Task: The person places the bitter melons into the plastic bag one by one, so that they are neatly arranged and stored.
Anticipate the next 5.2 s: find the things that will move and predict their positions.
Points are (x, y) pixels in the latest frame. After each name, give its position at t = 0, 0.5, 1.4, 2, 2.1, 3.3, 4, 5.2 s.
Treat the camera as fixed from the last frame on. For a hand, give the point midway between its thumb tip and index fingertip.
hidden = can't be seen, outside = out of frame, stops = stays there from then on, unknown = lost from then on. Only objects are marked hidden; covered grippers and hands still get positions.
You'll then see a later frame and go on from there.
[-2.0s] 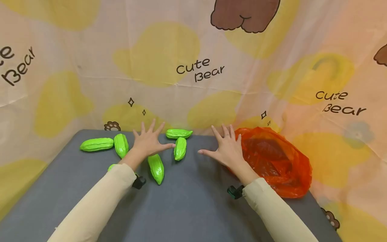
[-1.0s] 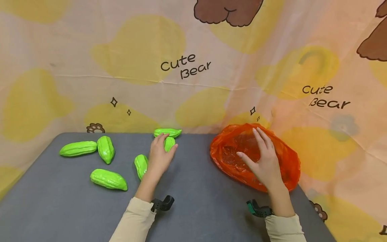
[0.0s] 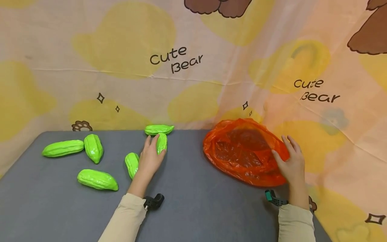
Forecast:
red plastic bag: (245, 152) (244, 151) (234, 149) (228, 152) (225, 152) (214, 152) stops
green bitter melon: (161, 143) (162, 144) (163, 144) (165, 142) (165, 141) (174, 139) (190, 146) (199, 145)
left hand: (159, 141) (161, 145) (162, 146) (164, 143) (164, 142) (172, 142) (188, 150) (199, 148)
right hand: (276, 143) (280, 145) (265, 143) (260, 142) (257, 142) (251, 150) (246, 149) (245, 147)

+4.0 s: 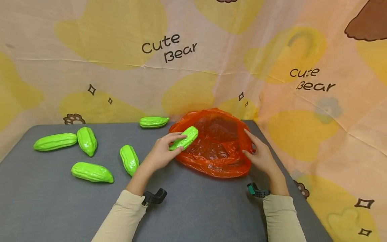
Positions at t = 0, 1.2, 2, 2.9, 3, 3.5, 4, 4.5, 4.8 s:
green bitter melon: (185, 138) (194, 138) (193, 140) stops
left hand: (183, 142) (194, 141) (193, 143) (191, 137) (190, 137) (171, 139) (146, 145) (141, 149) (139, 151)

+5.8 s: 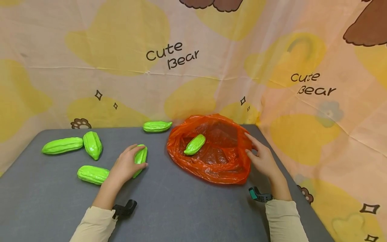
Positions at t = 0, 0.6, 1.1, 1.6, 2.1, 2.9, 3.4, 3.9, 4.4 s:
green bitter melon: (140, 161) (142, 155) (145, 145) (161, 138) (177, 133) (193, 133) (200, 139) (201, 141) (205, 143)
left hand: (144, 155) (144, 150) (145, 145) (160, 139) (178, 133) (193, 134) (201, 139) (203, 141) (206, 143)

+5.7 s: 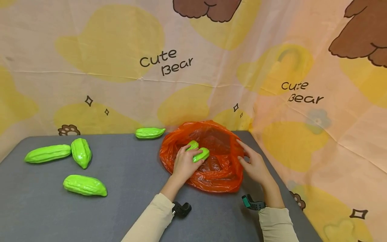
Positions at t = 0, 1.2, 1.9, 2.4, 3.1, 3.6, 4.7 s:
left hand: (201, 156) (199, 156) (190, 146) (169, 131) (155, 127) (153, 129) (156, 131)

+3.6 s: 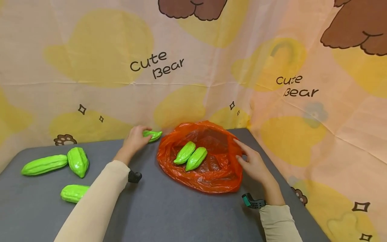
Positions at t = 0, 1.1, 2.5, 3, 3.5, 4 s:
green bitter melon: (148, 136) (150, 136) (148, 146) (147, 154) stops
left hand: (149, 132) (152, 135) (149, 146) (148, 152) stops

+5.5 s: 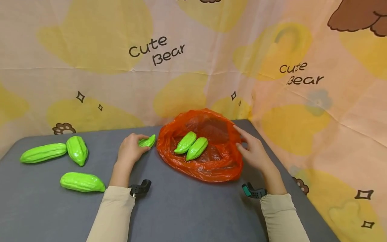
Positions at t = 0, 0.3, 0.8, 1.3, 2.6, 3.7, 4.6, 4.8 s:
green bitter melon: (145, 143) (146, 143) (146, 143) (148, 142) (165, 143) (174, 143) (191, 143) (194, 144)
left hand: (146, 143) (147, 143) (147, 143) (148, 140) (167, 137) (176, 137) (193, 138) (196, 138)

